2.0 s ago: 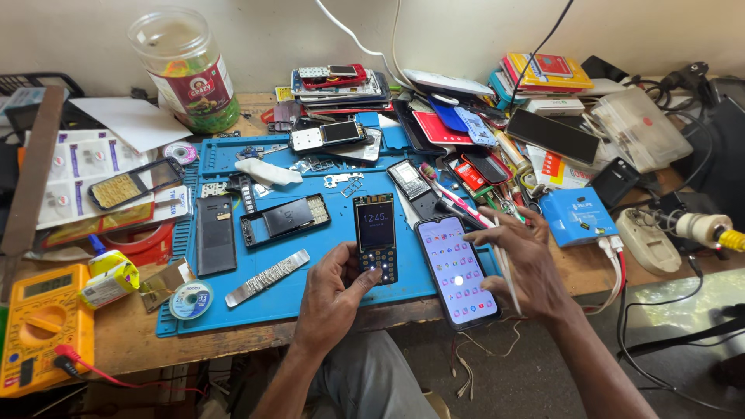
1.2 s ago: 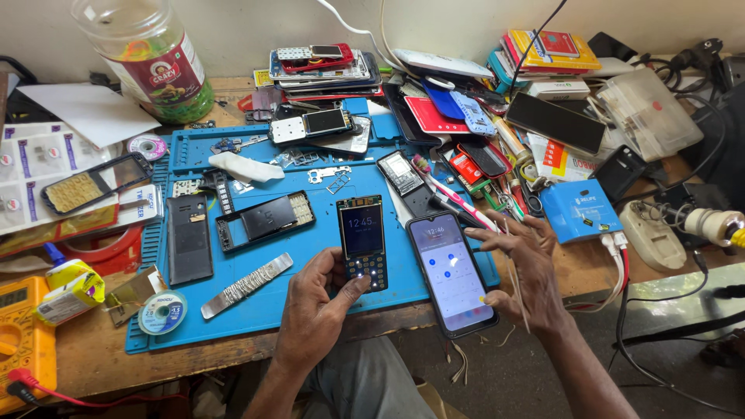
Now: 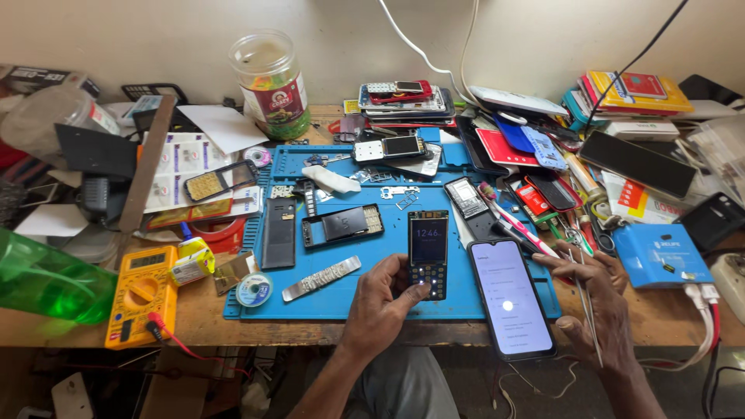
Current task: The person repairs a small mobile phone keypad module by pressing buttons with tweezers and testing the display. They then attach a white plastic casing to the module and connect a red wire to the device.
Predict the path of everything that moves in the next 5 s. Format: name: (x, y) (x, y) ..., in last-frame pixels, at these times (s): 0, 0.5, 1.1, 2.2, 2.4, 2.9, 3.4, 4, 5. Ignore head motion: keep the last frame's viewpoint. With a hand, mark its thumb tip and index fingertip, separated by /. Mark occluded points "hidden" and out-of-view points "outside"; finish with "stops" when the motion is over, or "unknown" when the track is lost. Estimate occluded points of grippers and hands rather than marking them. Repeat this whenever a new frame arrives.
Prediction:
black keypad phone module: (428, 255) (426, 250) (430, 246) (430, 240) (432, 239) (436, 239) (435, 239) (432, 238) (428, 236)
metal tweezers: (587, 306) (593, 399) (568, 355) (472, 321) (471, 321) (469, 318) (471, 319) (470, 320) (460, 315)
left hand: (427, 287)/(424, 276) (429, 282)/(425, 272) (433, 276)/(429, 266) (432, 270)/(428, 256) (433, 270)/(430, 257) (437, 272)/(434, 258) (436, 272)/(433, 259) (432, 267)/(433, 254) (424, 260)/(425, 247)
right hand: (555, 318)/(557, 277) (564, 355)/(553, 316) (504, 355)/(568, 324) (447, 303)/(454, 285) (449, 303)/(452, 288) (447, 299)/(450, 288) (448, 301)/(451, 290) (448, 302)/(449, 293) (439, 295)/(439, 286)

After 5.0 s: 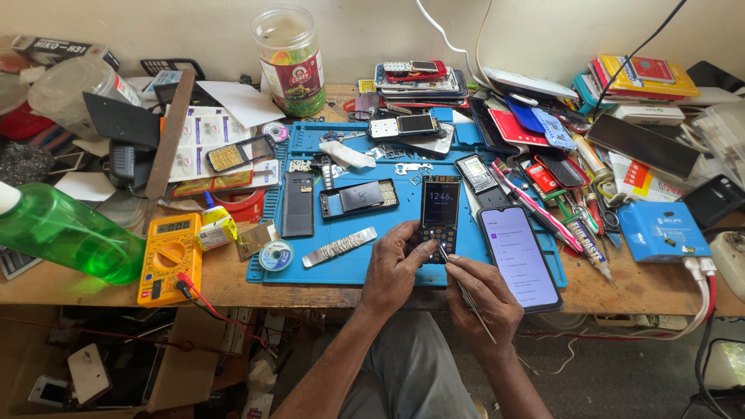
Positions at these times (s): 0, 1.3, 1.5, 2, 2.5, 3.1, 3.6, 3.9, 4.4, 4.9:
black keypad phone module: (439, 219) (440, 216) (440, 216) (440, 215) (426, 218) (419, 217) (412, 224) (403, 233) (385, 248) (411, 231)
metal tweezers: (468, 294) (467, 289) (467, 289) (479, 300) (590, 348) (610, 351) (595, 332) (588, 330) (583, 342) (596, 337)
left hand: (435, 241)/(435, 230) (436, 238)/(437, 226) (435, 238)/(435, 227) (435, 238)/(435, 227) (422, 243)/(426, 231) (414, 242)/(414, 236) (407, 247)/(408, 238) (398, 254)/(398, 242) (382, 267)/(379, 251) (407, 259)/(409, 247)
right hand: (447, 275)/(449, 265) (448, 273)/(450, 260) (447, 274)/(449, 261) (459, 279)/(466, 267) (577, 330)/(578, 304) (555, 330)/(600, 313) (543, 320)/(579, 301) (541, 318)/(575, 302) (531, 344)/(566, 322) (564, 334)/(582, 308)

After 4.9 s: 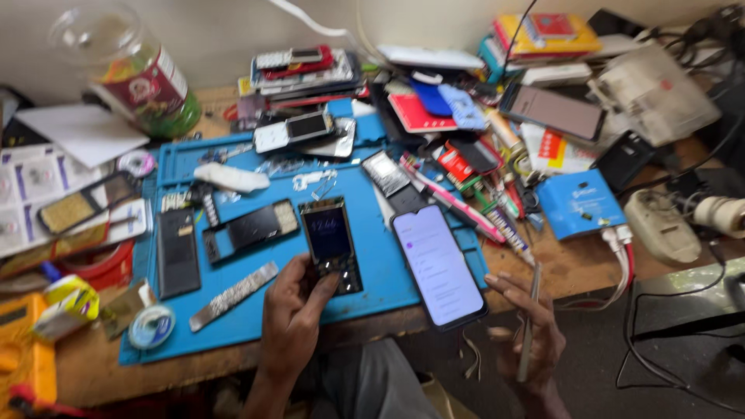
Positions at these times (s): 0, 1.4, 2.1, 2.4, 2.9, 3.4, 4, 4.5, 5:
metal tweezers: (530, 322) (526, 309) (514, 320) (505, 317) (523, 316) (519, 302) (503, 325) (501, 344) (496, 341)
right hand: (499, 326)/(514, 293) (499, 360)/(499, 295) (483, 376)/(483, 310) (473, 371)/(474, 307) (486, 369)/(494, 301) (457, 340)/(495, 280) (432, 334)/(487, 298) (428, 340)/(492, 320) (424, 335)/(490, 314)

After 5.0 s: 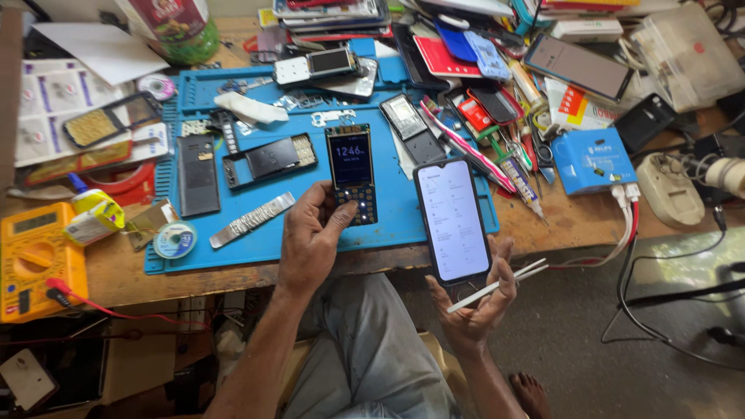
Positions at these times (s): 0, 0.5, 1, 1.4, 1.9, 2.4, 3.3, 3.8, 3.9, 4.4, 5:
metal tweezers: (497, 286) (497, 283) (501, 279) (503, 278) (553, 302) (553, 322) (503, 339) (484, 338) (487, 338) (380, 356) (440, 340)
right hand: (428, 280)/(495, 261) (428, 280)/(493, 259) (429, 284)/(495, 252) (430, 284)/(500, 251) (550, 330)/(550, 264) (592, 371)/(535, 287) (467, 300)/(461, 288) (471, 332)/(455, 302) (479, 342)/(454, 312) (364, 370)/(364, 353) (411, 366)/(398, 343)

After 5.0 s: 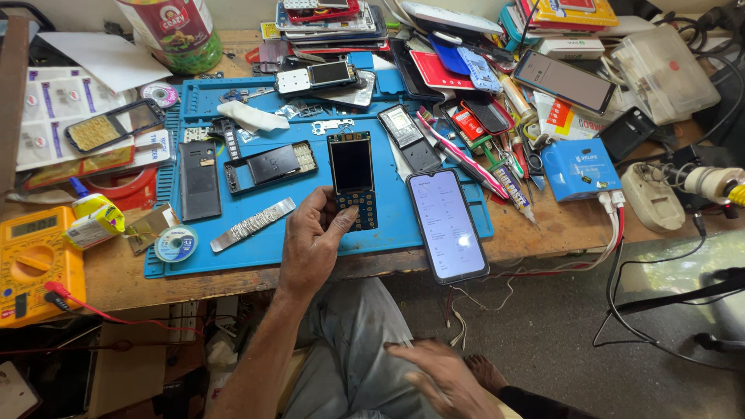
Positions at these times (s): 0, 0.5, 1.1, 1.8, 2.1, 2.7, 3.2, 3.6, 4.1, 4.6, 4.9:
black keypad phone module: (353, 182) (356, 181) (356, 180) (359, 178) (356, 171) (360, 169) stops
metal tweezers: (436, 346) (509, 324) (499, 256) (471, 296) (424, 242) (409, 237) (412, 237) (405, 232) stops
left hand: (355, 209)/(353, 199) (356, 207)/(354, 196) (358, 206)/(356, 195) (359, 202)/(357, 191) (360, 195)/(355, 186) (363, 194)/(358, 183) stops
right hand: (407, 373)/(393, 351) (484, 301)/(489, 289) (483, 248)/(489, 238) (452, 278)/(445, 260) (423, 231)/(408, 204) (390, 220)/(396, 205) (393, 220)/(400, 205) (385, 216)/(391, 201) (377, 216)/(378, 201) (377, 218)/(379, 203) (380, 220)/(383, 207)

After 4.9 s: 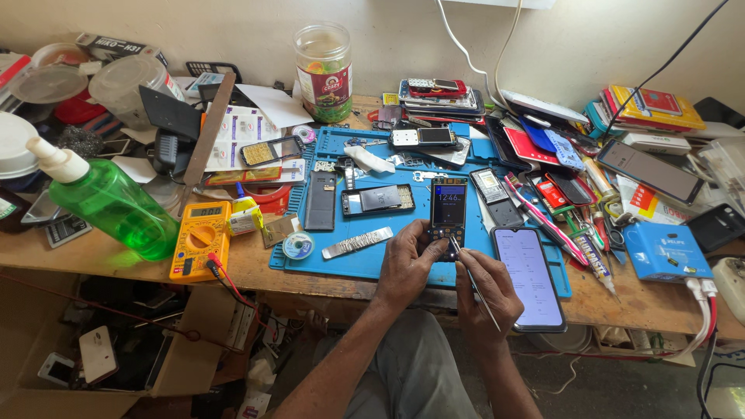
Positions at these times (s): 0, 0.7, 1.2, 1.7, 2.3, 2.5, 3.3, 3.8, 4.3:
metal tweezers: (475, 283) (466, 280) (465, 279) (477, 301) (479, 281) (476, 284) (476, 284) (473, 280) (480, 282)
right hand: (457, 265)/(463, 252) (447, 263)/(450, 248) (449, 262)/(451, 247) (459, 282)/(462, 271) (461, 262)/(466, 250) (457, 263)/(462, 251) (457, 263)/(460, 251) (453, 263)/(457, 250) (462, 264)/(466, 251)

